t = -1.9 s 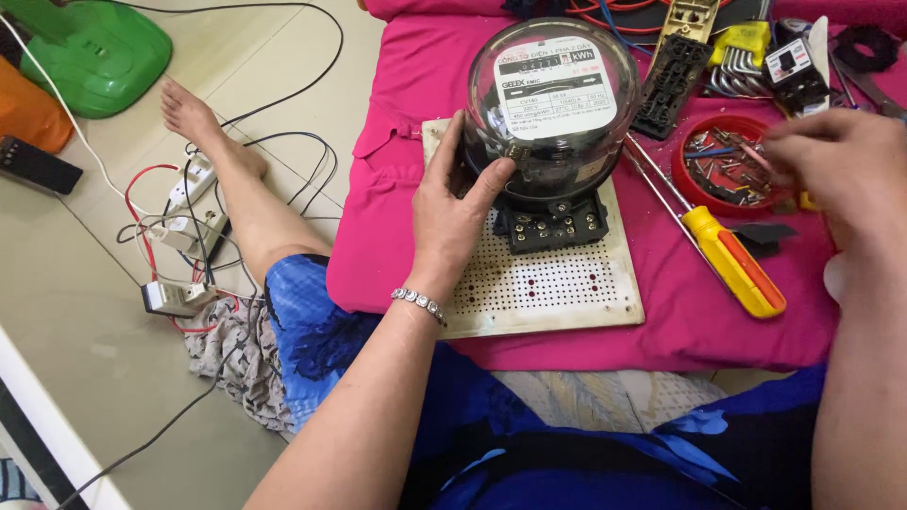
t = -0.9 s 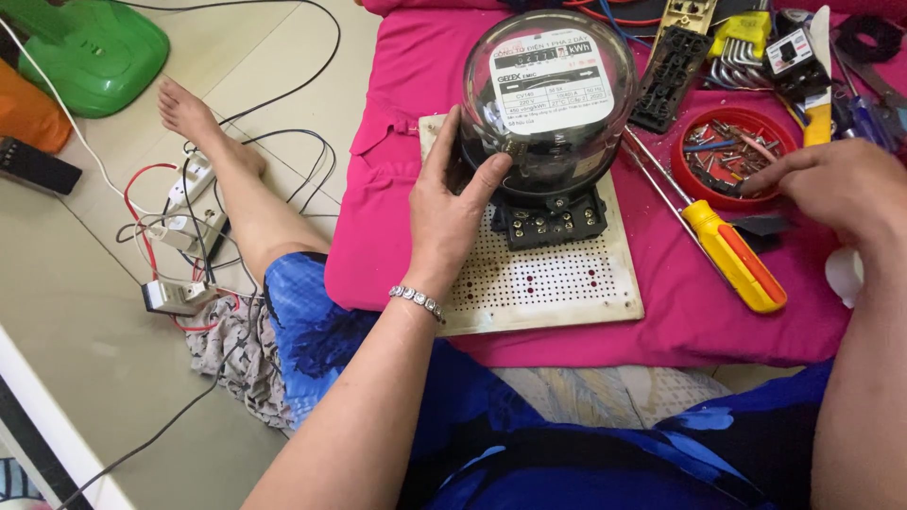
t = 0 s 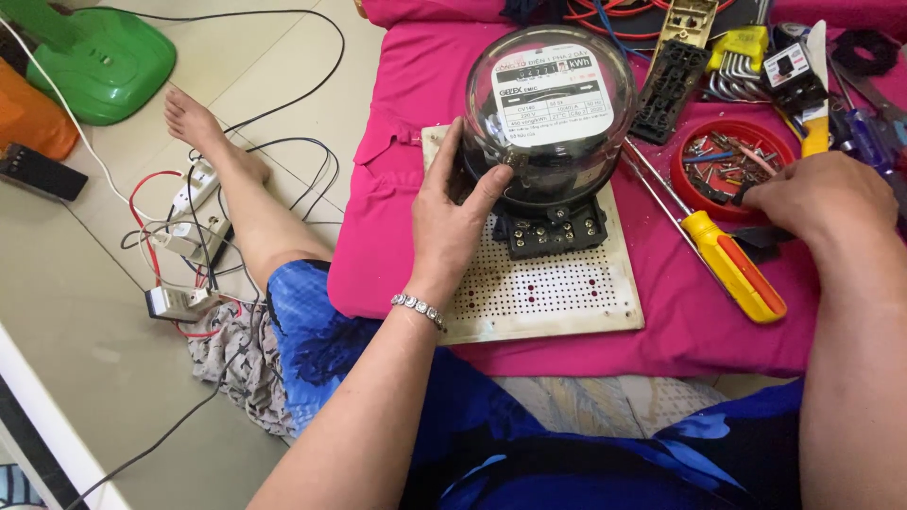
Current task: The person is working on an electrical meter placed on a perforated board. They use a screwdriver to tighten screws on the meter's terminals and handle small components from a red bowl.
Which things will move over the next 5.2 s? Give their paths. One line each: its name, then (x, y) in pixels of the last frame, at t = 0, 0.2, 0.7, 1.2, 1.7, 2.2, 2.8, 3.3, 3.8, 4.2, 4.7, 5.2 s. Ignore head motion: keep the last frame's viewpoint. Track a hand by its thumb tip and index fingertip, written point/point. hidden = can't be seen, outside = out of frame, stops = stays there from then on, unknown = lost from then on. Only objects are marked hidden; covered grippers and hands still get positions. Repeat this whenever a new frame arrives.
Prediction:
right hand: (751, 200)/(785, 204) (785, 170)/(785, 170) (806, 157)/(795, 149) (811, 169)/(788, 157) (812, 163)/(789, 148) (810, 172)/(772, 155) (812, 170)/(780, 151) (769, 169)/(756, 168) (768, 163)/(753, 159) (767, 169)/(764, 159) (726, 176)/(740, 177) (721, 166)/(729, 165)

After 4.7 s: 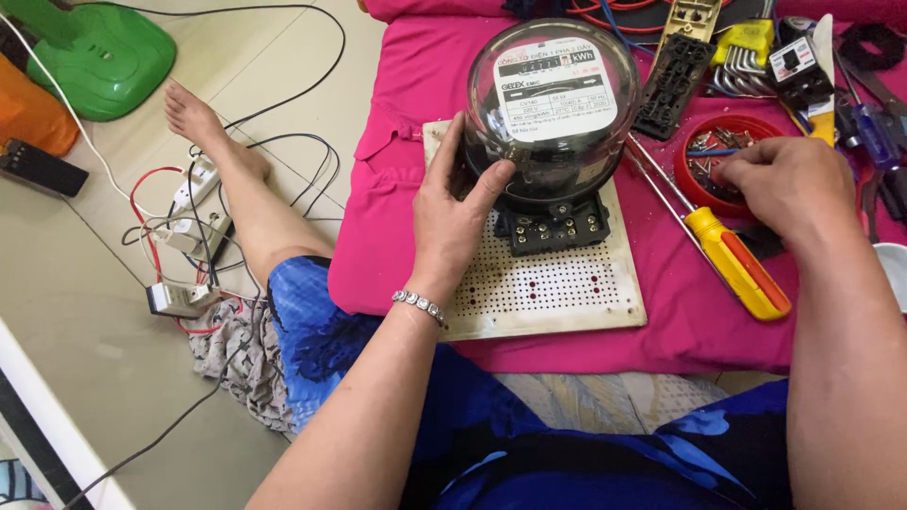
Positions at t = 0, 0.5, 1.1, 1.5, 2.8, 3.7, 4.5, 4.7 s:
small brass-coloured screw: hidden hidden hidden hidden (718, 162) (578, 220) (562, 227) (563, 226)
right hand: (727, 173)/(741, 174) (722, 163)/(730, 162) (728, 180)/(718, 173) (701, 165)/(728, 171) (731, 170)/(759, 179) (599, 217)/(583, 203) (570, 227)/(566, 215) (573, 237)/(570, 212)

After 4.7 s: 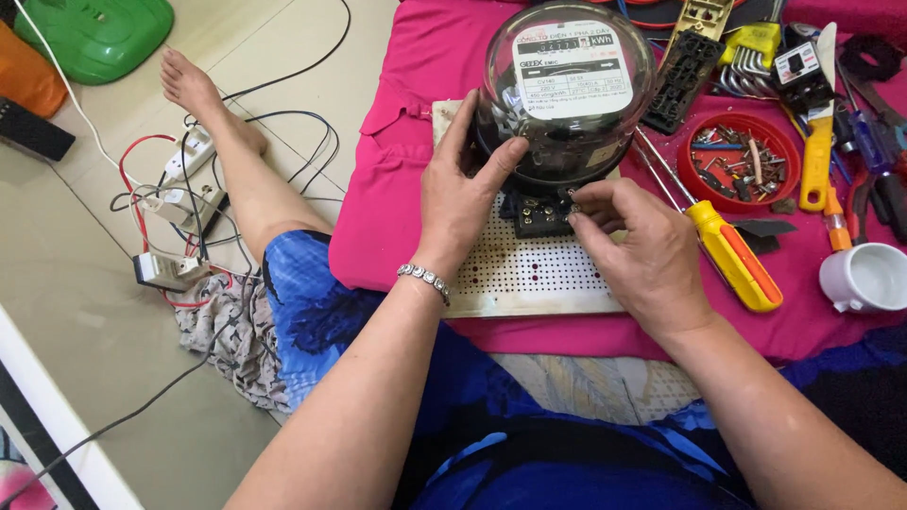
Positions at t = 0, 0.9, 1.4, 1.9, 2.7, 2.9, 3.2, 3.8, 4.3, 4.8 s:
right hand: (581, 224)/(579, 199) (569, 220)/(580, 221) (573, 221)/(581, 214) (561, 222)/(577, 212) (561, 216)/(581, 214) (561, 215)/(577, 211) (571, 218)/(587, 219) stops

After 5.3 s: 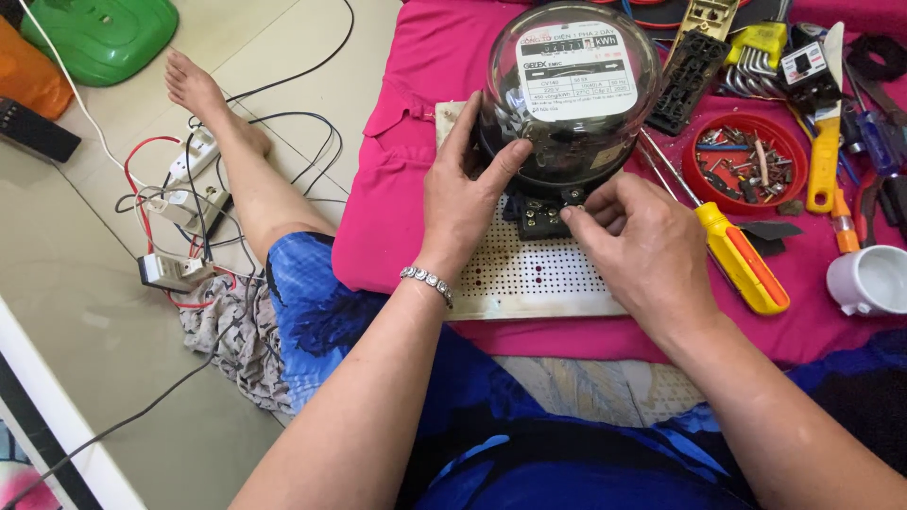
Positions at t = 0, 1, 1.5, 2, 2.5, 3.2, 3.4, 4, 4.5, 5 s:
small silver screw: hidden hidden hidden hidden hidden hidden hidden hidden (714, 132) (598, 212)
right hand: (575, 218)/(593, 220) (578, 224)/(579, 212) (564, 213)/(603, 233) (574, 211)/(599, 225) (580, 207)/(596, 215) (747, 177)/(760, 164) (764, 163)/(764, 153) (722, 171)/(726, 160) (725, 138)/(713, 119) (613, 214)/(609, 204)

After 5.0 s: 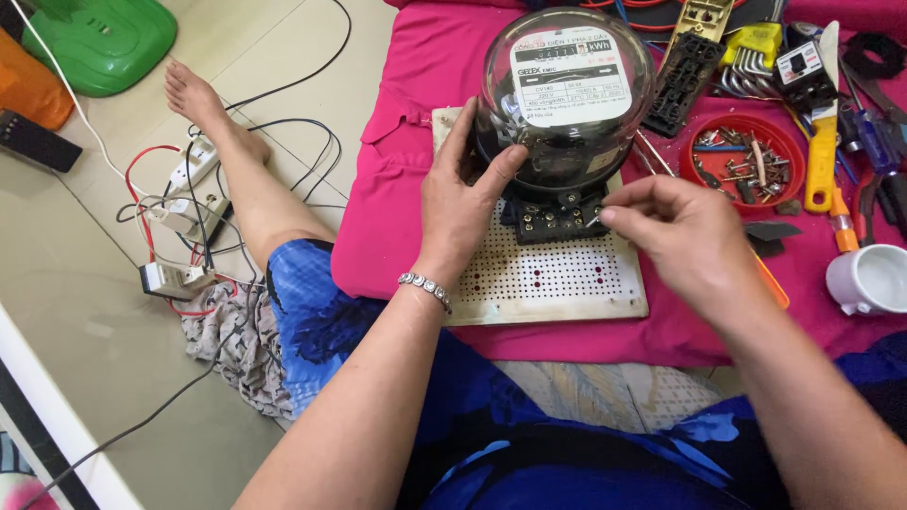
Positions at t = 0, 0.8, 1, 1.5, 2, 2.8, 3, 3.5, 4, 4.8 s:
small silver screw: (595, 218) (570, 222) (570, 221) (570, 218) (568, 216) (569, 220) (567, 218) (574, 221) (574, 218) hidden
right hand: (609, 220)/(606, 210) (578, 227)/(576, 213) (579, 233)/(576, 214) (576, 230)/(578, 217) (571, 229)/(573, 216) (575, 236)/(573, 216) (572, 237)/(573, 220) (560, 230)/(582, 224) (559, 223)/(593, 234) (559, 219)/(594, 245)

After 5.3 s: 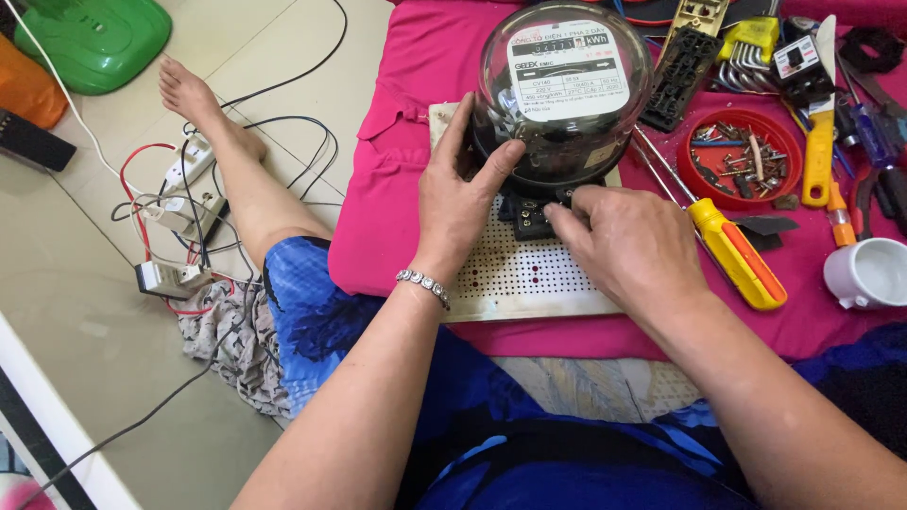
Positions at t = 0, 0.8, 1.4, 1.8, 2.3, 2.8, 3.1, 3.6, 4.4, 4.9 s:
right hand: (558, 211)/(589, 238) (556, 214)/(594, 241) (558, 216)/(593, 233) (559, 213)/(591, 238) (564, 213)/(589, 233) (567, 206)/(591, 226) (567, 218)/(594, 229) (573, 221)/(584, 227) (555, 234)/(581, 216) (579, 222)/(583, 220)

